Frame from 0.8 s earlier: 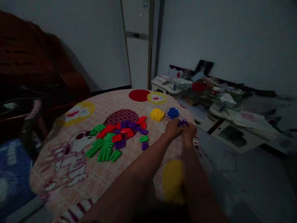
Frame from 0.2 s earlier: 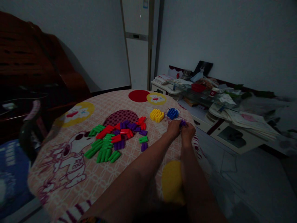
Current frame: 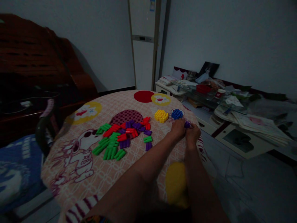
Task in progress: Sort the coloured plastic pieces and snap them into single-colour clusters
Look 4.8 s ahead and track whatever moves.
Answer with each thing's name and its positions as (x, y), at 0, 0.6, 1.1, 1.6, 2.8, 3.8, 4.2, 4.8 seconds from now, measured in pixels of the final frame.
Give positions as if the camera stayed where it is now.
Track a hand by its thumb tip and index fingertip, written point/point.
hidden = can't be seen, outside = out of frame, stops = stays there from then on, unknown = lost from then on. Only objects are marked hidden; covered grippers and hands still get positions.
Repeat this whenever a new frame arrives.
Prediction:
purple plastic piece: (136, 125) (137, 125) (157, 115) (182, 123) hidden hidden hidden hidden
purple plastic piece: (148, 133) (148, 133) (148, 133) (148, 133) (148, 133) (148, 133) (155, 129) (167, 123)
left hand: (184, 127)/(185, 122) (136, 128)/(136, 126) (154, 116)/(156, 114) (180, 121)/(181, 120) (176, 135)/(177, 130) (187, 127)/(187, 124) (156, 130)/(159, 128) (166, 126)/(168, 124)

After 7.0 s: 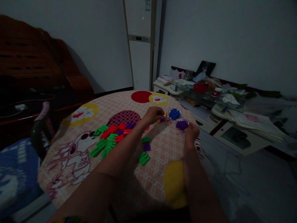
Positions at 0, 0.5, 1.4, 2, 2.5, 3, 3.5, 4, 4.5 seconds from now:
purple plastic piece: (162, 119) (180, 124) hidden hidden hidden hidden hidden hidden hidden
purple plastic piece: (139, 130) (139, 130) (147, 126) (152, 124) (177, 123) hidden hidden hidden hidden
small green plastic piece: (146, 140) (146, 140) (146, 140) (146, 140) (146, 140) (146, 140) (146, 140) (147, 139) (147, 134)
left hand: (160, 118)/(163, 116) (179, 126)/(181, 126) (141, 131)/(143, 129) (153, 129)/(155, 126) (178, 126)/(177, 121) (173, 126)/(175, 120) (149, 136)/(149, 136) (143, 142)/(148, 139) (145, 139)/(149, 135)
right hand: (189, 126)/(187, 122) (189, 126)/(187, 122) (189, 127)/(188, 123) (190, 127)/(188, 123) (194, 125)/(190, 122) (193, 124)/(192, 124) (190, 125)/(188, 125) (196, 126)/(191, 127) (195, 126)/(191, 127)

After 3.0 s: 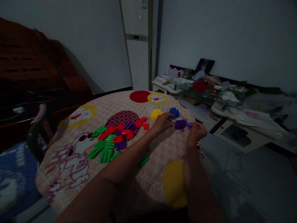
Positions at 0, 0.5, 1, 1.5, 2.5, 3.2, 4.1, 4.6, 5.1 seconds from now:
purple plastic piece: (146, 147) (146, 147) (146, 147) (146, 147) (186, 126) hidden hidden hidden hidden
small green plastic piece: (144, 140) (144, 140) (146, 140) (146, 134) stops
purple plastic piece: hidden hidden hidden hidden (128, 126) (128, 126) (162, 127) (186, 126) hidden
left hand: (172, 125)/(174, 119) (148, 136)/(148, 136) (142, 142)/(147, 140) (144, 139)/(148, 135) (184, 126)/(185, 127) (150, 121)/(151, 119) (161, 125)/(163, 124) (184, 129)/(185, 128) (168, 130)/(169, 127)

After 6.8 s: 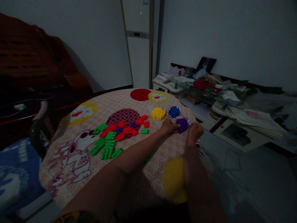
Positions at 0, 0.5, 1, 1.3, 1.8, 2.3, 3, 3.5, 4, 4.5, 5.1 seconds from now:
purple plastic piece: (119, 130) (119, 130) (119, 130) (119, 130) hidden hidden (168, 122) (171, 121) (175, 120) (176, 120) hidden
left hand: (181, 126)/(176, 129) (182, 134)/(180, 123) (182, 131)/(181, 122) (182, 131)/(180, 122) (127, 125)/(126, 124) (122, 131)/(122, 126) (168, 122)/(170, 122) (170, 125)/(172, 120) (174, 118)/(175, 119) (174, 118)/(174, 121) (135, 127)/(135, 124)

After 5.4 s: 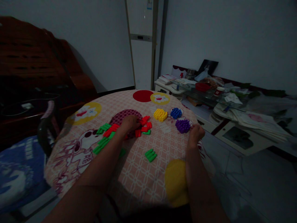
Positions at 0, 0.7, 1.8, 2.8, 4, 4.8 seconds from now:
purple plastic piece: (139, 125) (141, 125) (163, 124) hidden hidden hidden
red plastic piece: (149, 125) (149, 125) hidden hidden (160, 124) (166, 124)
left hand: (139, 123)/(138, 121) (137, 121)/(138, 122) (160, 124)/(162, 122) (165, 126)/(169, 122) (150, 120)/(154, 115) (145, 122)/(148, 119)
right hand: (197, 125)/(191, 124) (197, 125)/(191, 125) (197, 125)/(191, 125) (199, 125)/(192, 125) (161, 124)/(161, 124) (166, 126)/(166, 126)

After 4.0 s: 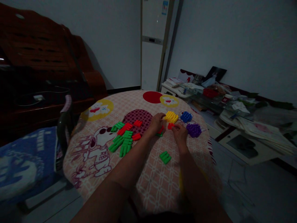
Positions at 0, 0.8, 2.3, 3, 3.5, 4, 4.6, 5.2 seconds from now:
red plastic piece: (138, 123) (138, 123) hidden hidden (161, 128) (172, 138) (175, 137) (177, 136)
left hand: (162, 121)/(165, 117) (156, 123)/(159, 121) (151, 122)/(153, 118) (147, 128)/(150, 123) (160, 128)/(159, 126) (168, 136)/(167, 135) (175, 142)/(171, 138) (177, 140)/(176, 137)
right hand: (173, 127)/(172, 126) (176, 128)/(176, 129) (181, 129)/(178, 128) stops

